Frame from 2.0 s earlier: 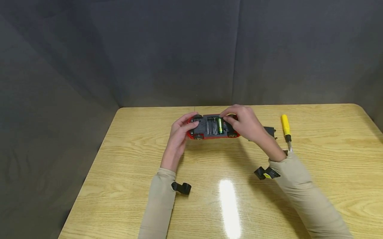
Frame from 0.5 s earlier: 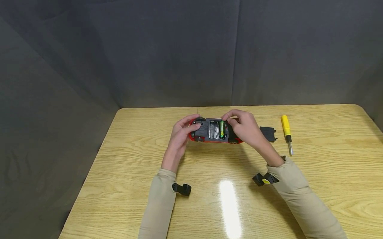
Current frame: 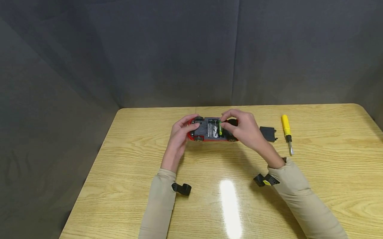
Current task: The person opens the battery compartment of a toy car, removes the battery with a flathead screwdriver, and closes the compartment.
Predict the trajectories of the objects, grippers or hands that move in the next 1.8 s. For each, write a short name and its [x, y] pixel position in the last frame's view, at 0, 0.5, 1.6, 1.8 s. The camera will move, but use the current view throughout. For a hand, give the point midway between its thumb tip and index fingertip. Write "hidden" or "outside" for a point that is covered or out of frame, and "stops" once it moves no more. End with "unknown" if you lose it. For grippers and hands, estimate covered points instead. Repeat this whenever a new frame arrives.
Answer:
green AA battery: [221, 128] [221, 125] [238, 116] [240, 116]
right hand: [220, 123] [221, 119] [237, 107] [239, 107]

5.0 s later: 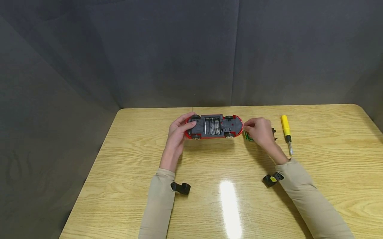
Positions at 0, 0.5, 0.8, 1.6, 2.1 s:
right hand: [242, 126] [241, 128] [242, 131] [240, 132] [254, 121]

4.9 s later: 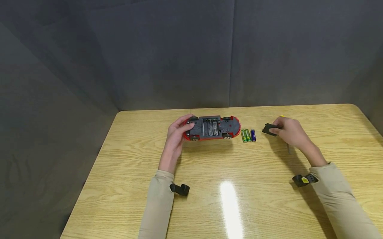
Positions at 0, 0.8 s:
black battery cover: [271, 130] [282, 103]
right hand: [267, 129] [278, 98]

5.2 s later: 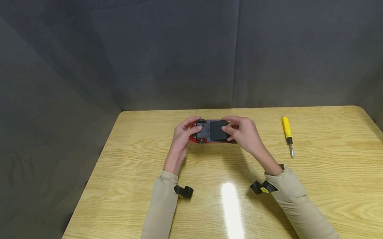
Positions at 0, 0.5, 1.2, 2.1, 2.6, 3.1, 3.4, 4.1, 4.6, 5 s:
red toy car: [216, 131] [216, 130] [215, 126] [216, 127] [216, 127] [216, 127] [216, 127] [220, 118] [218, 119] [213, 121]
black battery cover: [218, 130] [219, 130] [215, 125] [215, 126] [216, 126] [216, 126] [216, 125] [218, 118] [216, 119] [213, 121]
right hand: [222, 123] [222, 123] [226, 117] [227, 120] [227, 120] [227, 120] [227, 120] [230, 112] [230, 114] [233, 111]

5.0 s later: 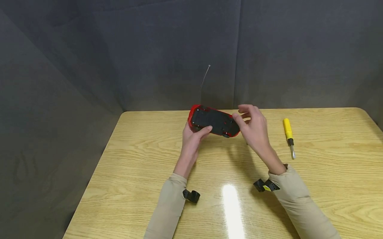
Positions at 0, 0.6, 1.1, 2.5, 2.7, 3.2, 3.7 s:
red toy car: [214, 121] [217, 125] [218, 122] [219, 128] [220, 130] [219, 137] [219, 140]
left hand: [207, 121] [216, 125] [214, 125] [218, 132] [218, 134] [218, 139] [217, 142]
right hand: [234, 112] [231, 116] [227, 116] [226, 122] [225, 124] [223, 130] [224, 135]

